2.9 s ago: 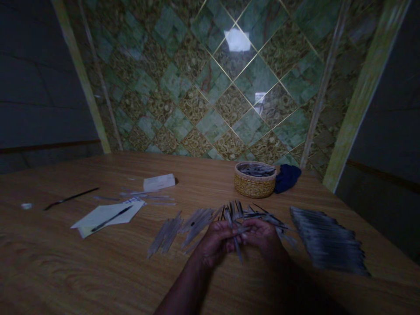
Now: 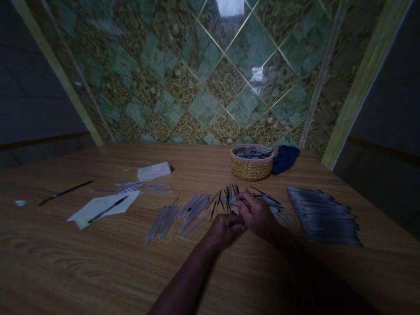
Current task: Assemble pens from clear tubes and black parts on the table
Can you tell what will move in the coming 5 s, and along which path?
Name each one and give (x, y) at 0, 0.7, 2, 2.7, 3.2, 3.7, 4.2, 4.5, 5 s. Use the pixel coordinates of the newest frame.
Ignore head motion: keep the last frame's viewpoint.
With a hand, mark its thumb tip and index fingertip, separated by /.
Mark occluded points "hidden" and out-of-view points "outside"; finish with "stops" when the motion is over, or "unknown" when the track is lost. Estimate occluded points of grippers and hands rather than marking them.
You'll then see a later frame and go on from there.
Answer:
clear pen with black refill: (240, 220) (240, 219) (249, 227) (307, 190) hidden hidden hidden hidden hidden
left hand: (244, 228)/(244, 234) (245, 229)/(242, 236) (249, 232)/(243, 239) (250, 231)/(242, 237) (249, 231)/(244, 237) (215, 209)/(215, 217) (197, 221)/(196, 222) (200, 223)/(199, 225) (206, 221)/(205, 222)
right hand: (240, 203)/(236, 205) (241, 207)/(237, 210) (258, 221)/(257, 224) (314, 192)/(309, 195) (302, 194)/(299, 197) (263, 215)/(262, 217) (264, 217)/(264, 219) (259, 216)/(259, 219) (253, 215)/(254, 219)

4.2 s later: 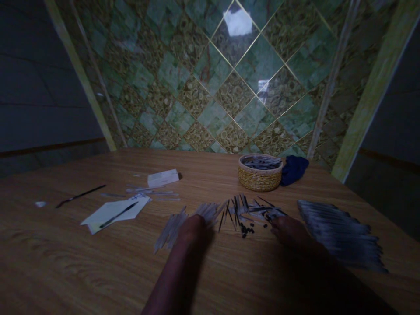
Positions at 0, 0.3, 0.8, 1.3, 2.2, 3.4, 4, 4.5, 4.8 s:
clear pen tube: hidden hidden (217, 218) (223, 225) (226, 233) hidden (238, 226) (232, 227) (230, 227)
left hand: (206, 231)/(205, 232) (210, 232)/(208, 234) (216, 230)/(215, 232) (227, 221)/(223, 223) (228, 234)/(230, 233) unknown
right hand: (275, 230)/(275, 232) (270, 229)/(270, 232) (264, 227)/(264, 231) (262, 229)/(262, 234) (275, 223)/(271, 221) (283, 215)/(280, 222) (256, 217)/(252, 217) (254, 221)/(252, 223) (253, 223)/(251, 226)

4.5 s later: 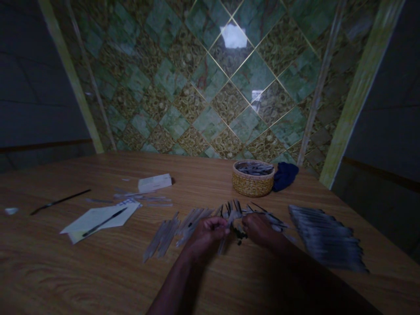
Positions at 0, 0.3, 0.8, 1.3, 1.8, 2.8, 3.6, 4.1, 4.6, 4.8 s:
clear pen tube: (226, 233) (224, 232) (235, 234) (236, 236) (239, 238) (244, 243) stops
small pen tip: hidden (244, 222) (252, 221) (250, 225) (250, 232) (255, 237) hidden hidden hidden hidden
left hand: (232, 231)/(228, 228) (231, 231)/(227, 230) (240, 240)/(237, 239) (240, 242)/(238, 242) (242, 244)/(240, 246) (243, 249)/(242, 252) stops
right hand: (248, 227)/(246, 230) (247, 229)/(245, 232) (249, 227)/(251, 222) (252, 229)/(250, 226) (254, 234)/(250, 232) (258, 240)/(252, 241) (254, 236)/(263, 251) (255, 234)/(262, 247) (255, 238)/(258, 242) (255, 235)/(262, 246)

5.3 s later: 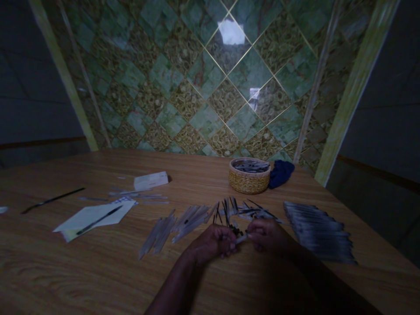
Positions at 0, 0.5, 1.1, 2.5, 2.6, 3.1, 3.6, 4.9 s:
clear pen tube: (240, 240) (240, 239) (235, 230) (221, 224) (217, 222) (213, 216) (209, 216) (227, 223)
left hand: (238, 248)/(238, 249) (237, 247)/(235, 249) (236, 239)/(232, 243) (224, 219)/(222, 218) (220, 217)/(218, 215) (216, 213)/(213, 213) (210, 208)/(207, 212) (233, 219)/(230, 223)
right hand: (248, 235)/(252, 240) (247, 233)/(255, 245) (247, 219)/(252, 232) (248, 245)/(250, 249) (252, 242)/(254, 247) (238, 221)/(238, 223) unknown

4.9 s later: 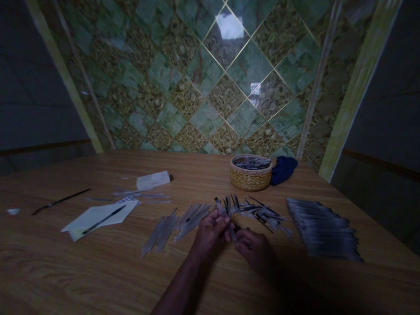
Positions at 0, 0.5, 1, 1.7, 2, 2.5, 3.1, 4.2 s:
clear pen tube: (227, 221) (238, 230) (238, 230) (239, 232) (240, 233) (239, 235) (243, 234) (252, 249)
left hand: (232, 218)/(229, 221) (245, 233)/(238, 239) (247, 235)/(238, 239) (247, 239)/(243, 243) (245, 239)/(242, 251) (244, 239)/(240, 248) (247, 241)/(242, 249) (255, 250)/(245, 260)
right hand: (237, 245)/(234, 245) (241, 249)/(237, 255) (242, 248)/(238, 253) (239, 217)/(240, 229) (239, 218)/(238, 227) (237, 217)/(235, 226) (240, 219)/(240, 229) (263, 248)/(259, 248)

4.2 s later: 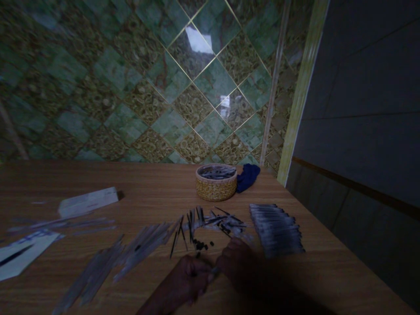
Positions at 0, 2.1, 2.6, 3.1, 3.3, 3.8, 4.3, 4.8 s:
clear pen tube: hidden hidden hidden (159, 243) (169, 247) (175, 248) (175, 244) (175, 245)
left hand: (216, 274)/(205, 289) (139, 262)/(144, 262) (146, 269)/(145, 271) (157, 264)/(154, 266) (168, 255)/(165, 259) (179, 253)/(175, 255) (179, 250)/(175, 249) (180, 250)/(175, 250)
right hand: (226, 268)/(223, 269) (232, 243)/(231, 243) (235, 243)/(236, 244) (236, 243)/(235, 246) (234, 245)/(233, 247) (233, 245)/(231, 244) (238, 236)/(239, 242) (236, 244)/(235, 249)

